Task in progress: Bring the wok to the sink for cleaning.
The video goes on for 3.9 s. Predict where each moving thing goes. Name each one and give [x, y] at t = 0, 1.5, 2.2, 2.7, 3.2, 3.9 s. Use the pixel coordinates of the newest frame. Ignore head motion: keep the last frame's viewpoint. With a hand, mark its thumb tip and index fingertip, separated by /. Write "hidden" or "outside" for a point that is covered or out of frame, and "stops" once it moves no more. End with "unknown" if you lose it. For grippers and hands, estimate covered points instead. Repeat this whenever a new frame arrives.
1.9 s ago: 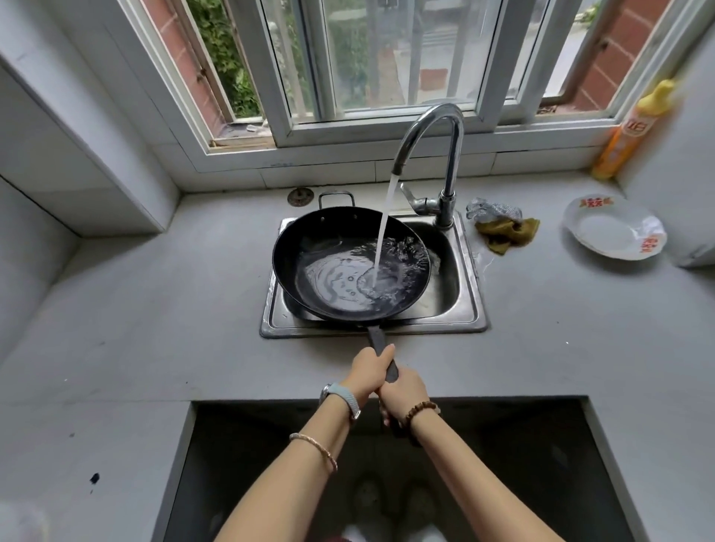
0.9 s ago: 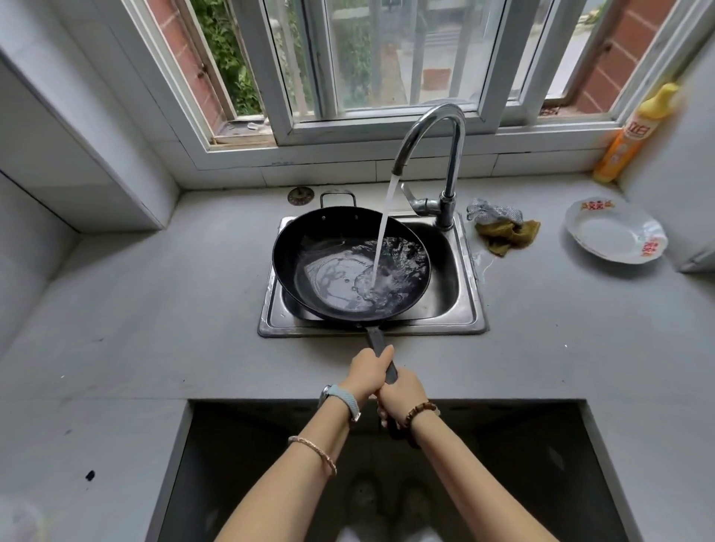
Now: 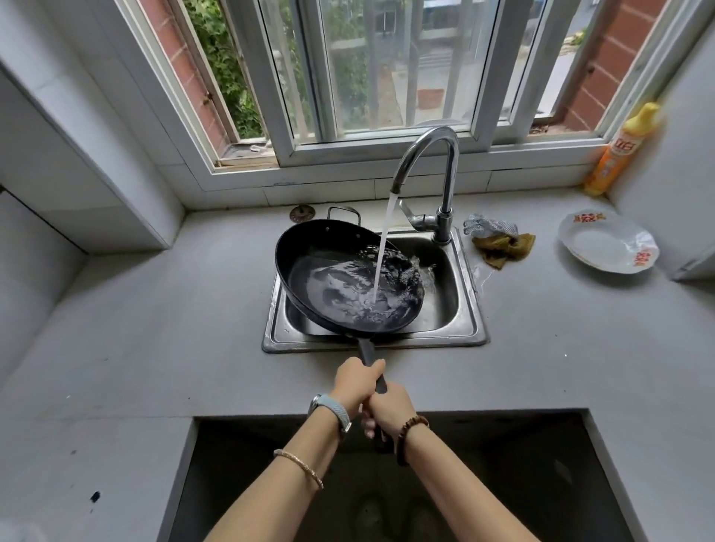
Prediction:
black wok with long handle: [350, 278] [270, 231] [316, 279] [375, 288] [377, 294] [369, 296]
left hand: [382, 361]/[375, 377] [286, 352]/[285, 364] [346, 363]/[338, 377] [410, 376]/[404, 383] [407, 379]/[404, 386] [412, 416]/[411, 421]
right hand: [365, 397]/[365, 404] [259, 366]/[276, 405] [319, 398]/[322, 388] [382, 409]/[380, 395] [389, 415]/[387, 402] [387, 448]/[383, 448]

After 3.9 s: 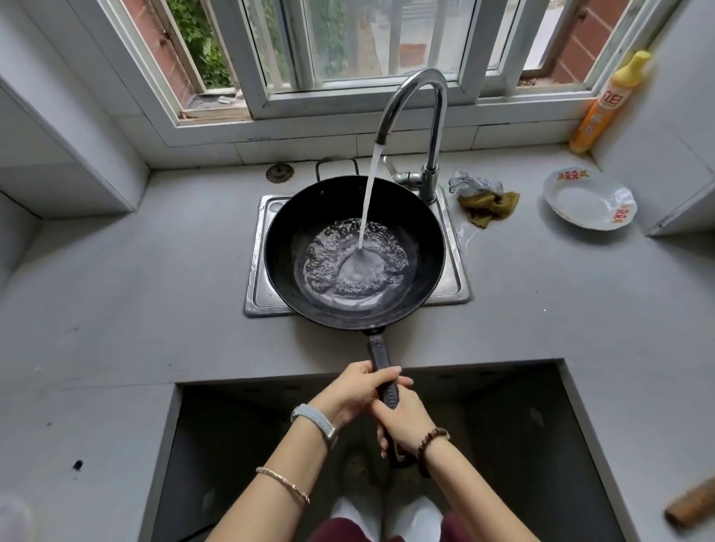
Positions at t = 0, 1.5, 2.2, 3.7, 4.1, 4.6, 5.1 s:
left hand: [400, 371]/[398, 377] [395, 341]/[392, 354] [398, 375]/[392, 380] [393, 337]/[392, 355] [398, 367]/[387, 376] [395, 343]/[393, 362] [404, 356]/[391, 370]
right hand: [375, 402]/[372, 403] [361, 369]/[362, 373] [363, 403]/[365, 401] [355, 366]/[358, 371] [355, 399]/[356, 398] [356, 371]/[357, 375] [356, 392]/[354, 391]

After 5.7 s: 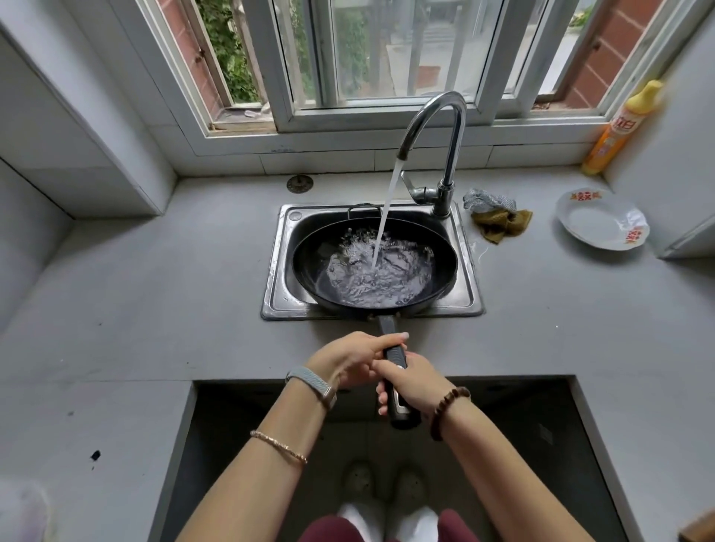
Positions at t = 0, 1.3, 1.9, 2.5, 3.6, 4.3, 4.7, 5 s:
black wok with long handle: [375, 265] [362, 248] [321, 222] [291, 184] [368, 248] [394, 292] [409, 303] [377, 303]
left hand: [409, 339]/[407, 354] [406, 348]/[381, 361] [364, 331]/[354, 347] [335, 308]/[324, 315] [391, 332]/[383, 346] [420, 348]/[407, 370] [453, 350]/[447, 372] [427, 348]/[424, 365]
right hand: [372, 366]/[373, 370] [377, 372]/[379, 378] [335, 332]/[352, 354] [313, 303]/[331, 335] [356, 335]/[369, 347] [383, 366]/[398, 377] [416, 373]/[429, 383] [389, 372]/[399, 378]

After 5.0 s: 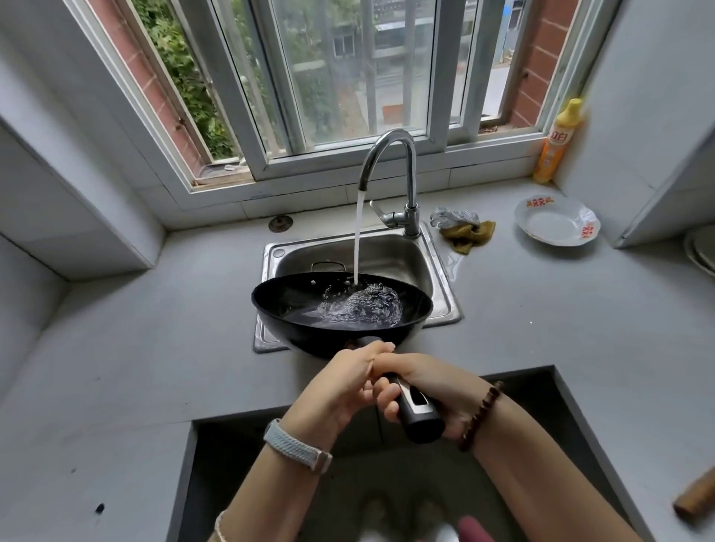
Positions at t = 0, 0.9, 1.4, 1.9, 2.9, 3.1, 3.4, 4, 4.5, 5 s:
black wok with long handle: [342, 312] [403, 283] [419, 273] [364, 279] [272, 233] [263, 219] [264, 208] [313, 234] [309, 207] [326, 206]
left hand: [394, 347]/[392, 362] [447, 339]/[443, 363] [467, 374]/[436, 381] [415, 363]/[389, 379] [316, 338]/[303, 341] [308, 330]/[295, 331] [307, 321]/[294, 324] [371, 328]/[356, 338] [379, 304]/[366, 309] [394, 296]/[384, 299]
right hand: [358, 369]/[365, 372] [422, 370]/[420, 380] [431, 407]/[429, 405] [390, 398]/[391, 403] [304, 338]/[313, 356] [292, 330]/[315, 359] [292, 315]/[315, 352] [351, 361]/[355, 360] [362, 328]/[365, 328] [376, 318]/[376, 315]

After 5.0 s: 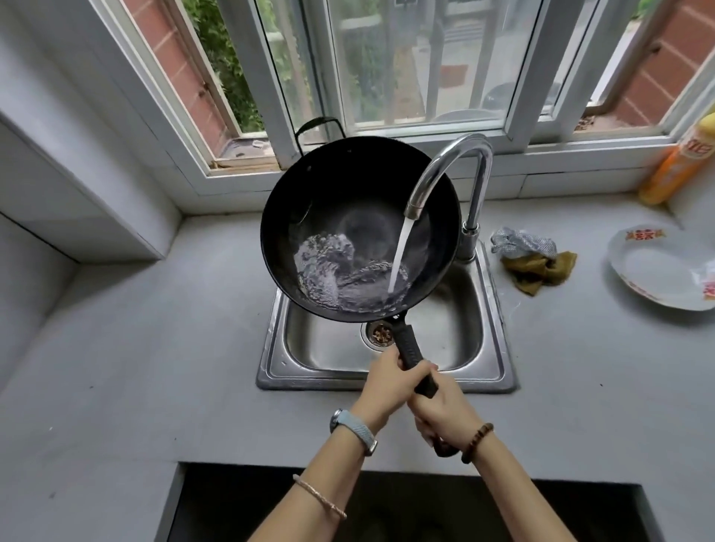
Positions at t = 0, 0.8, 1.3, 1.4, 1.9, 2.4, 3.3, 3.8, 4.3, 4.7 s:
black wok with long handle: [361, 230] [357, 248] [320, 293] [315, 301] [349, 329] [320, 307] [260, 286] [263, 281] [208, 225] [248, 261]
left hand: [436, 368]/[422, 366] [427, 382]/[414, 380] [388, 416]/[375, 422] [382, 422]/[370, 430] [405, 439]/[393, 458] [369, 444]/[366, 460] [315, 444]/[295, 447] [301, 435]/[277, 439] [263, 409]/[239, 408] [287, 417]/[259, 432]
right hand: [408, 393]/[408, 388] [401, 416]/[402, 414] [365, 466]/[353, 451] [359, 474]/[348, 460] [368, 488]/[375, 497] [329, 465]/[333, 487] [273, 482]/[283, 538] [251, 538]/outside [206, 488]/outside [240, 469]/[280, 532]

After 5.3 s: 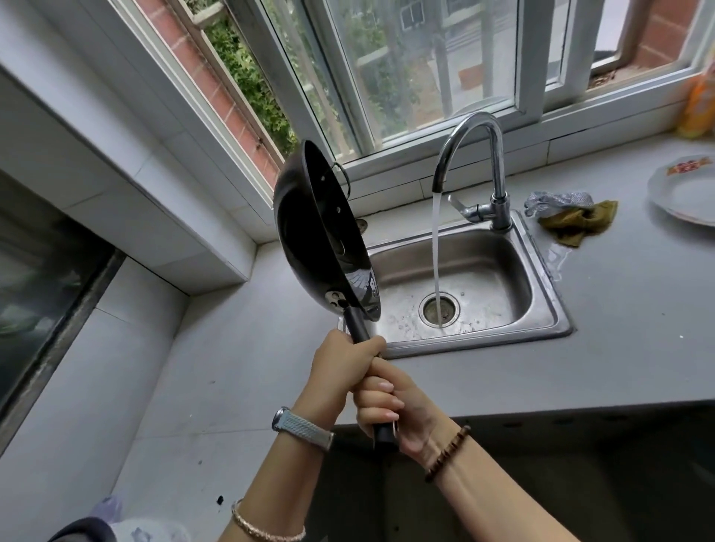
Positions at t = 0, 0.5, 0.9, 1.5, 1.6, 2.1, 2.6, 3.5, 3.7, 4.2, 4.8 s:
black wok with long handle: [325, 232] [307, 232] [318, 260] [355, 285] [367, 287] [425, 299] [441, 294] [448, 308] [449, 313] [445, 314] [433, 293]
left hand: [381, 343]/[367, 355] [391, 322]/[381, 336] [364, 333]/[366, 348] [395, 359]/[397, 378] [406, 361]/[406, 382] [455, 371]/[450, 388] [473, 365]/[460, 382] [496, 378]/[492, 400] [501, 384]/[503, 406] [498, 393]/[500, 404] [496, 353]/[472, 375]

